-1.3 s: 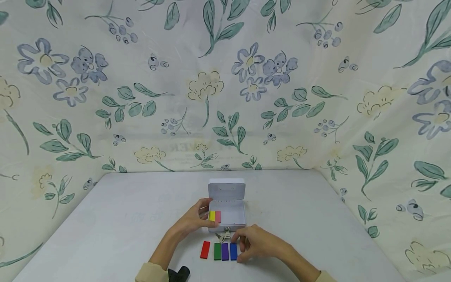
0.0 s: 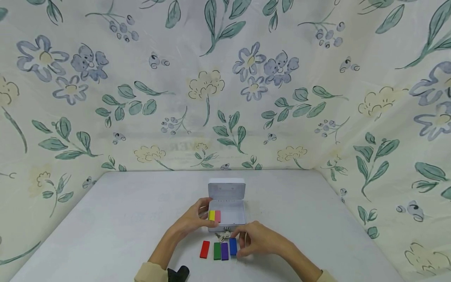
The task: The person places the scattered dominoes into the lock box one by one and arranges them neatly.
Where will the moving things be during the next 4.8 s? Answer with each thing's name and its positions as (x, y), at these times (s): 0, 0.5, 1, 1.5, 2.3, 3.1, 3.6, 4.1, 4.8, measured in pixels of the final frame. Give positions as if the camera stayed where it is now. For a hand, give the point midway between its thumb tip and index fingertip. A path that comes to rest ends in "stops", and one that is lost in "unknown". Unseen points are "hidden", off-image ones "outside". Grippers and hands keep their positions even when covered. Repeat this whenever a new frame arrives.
blue domino: (233, 247) (230, 237) (226, 232) (226, 225) (227, 216) (228, 212) (228, 211) (226, 213) (225, 215)
right hand: (229, 248) (227, 238) (222, 234) (222, 227) (224, 218) (225, 214) (225, 213) (223, 214) (222, 216)

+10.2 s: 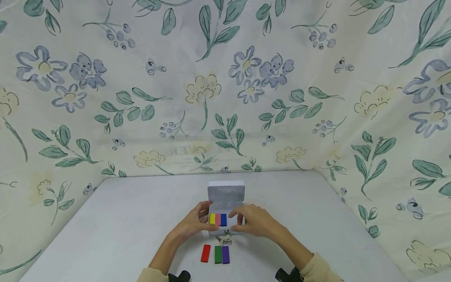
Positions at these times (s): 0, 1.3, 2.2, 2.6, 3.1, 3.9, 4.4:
purple domino: (225, 255) (225, 255) (225, 255) (226, 255) (226, 256) (228, 247) (230, 231)
right hand: (226, 224) (226, 243) (221, 256) (220, 257) (221, 257) (222, 250) (227, 233)

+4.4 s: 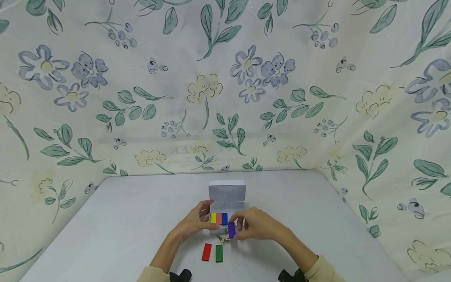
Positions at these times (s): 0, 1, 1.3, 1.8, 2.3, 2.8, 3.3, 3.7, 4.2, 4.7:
purple domino: (231, 230) (235, 219) (235, 216) (233, 216) (231, 217) stops
right hand: (228, 232) (231, 220) (231, 218) (229, 217) (227, 218) stops

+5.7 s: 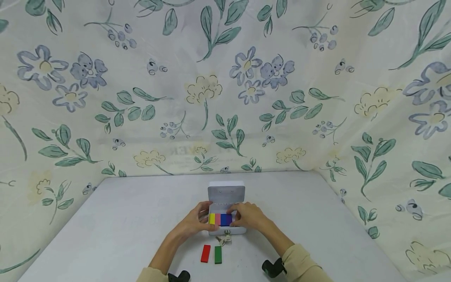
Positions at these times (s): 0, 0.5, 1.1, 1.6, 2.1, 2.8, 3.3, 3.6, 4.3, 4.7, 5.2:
right hand: (225, 221) (225, 221) (225, 219) (227, 219) (226, 220) (226, 222) (227, 225) (227, 226) (228, 234) (227, 238) (225, 242)

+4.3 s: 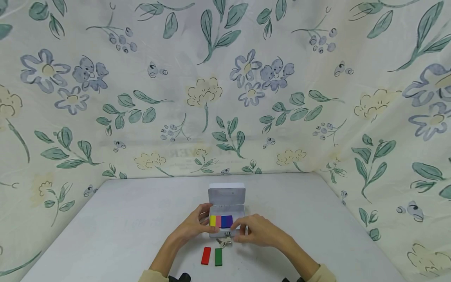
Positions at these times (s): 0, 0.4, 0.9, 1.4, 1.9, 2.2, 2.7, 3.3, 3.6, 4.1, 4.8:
green domino: (218, 257) (218, 257) (218, 257) (218, 257) (218, 257) (218, 257) (218, 257) (219, 258) (219, 258) (220, 257) (223, 245)
right hand: (228, 236) (227, 240) (225, 244) (222, 249) (218, 253) (217, 256) (214, 258) (213, 259) (213, 259) (214, 258) (218, 247)

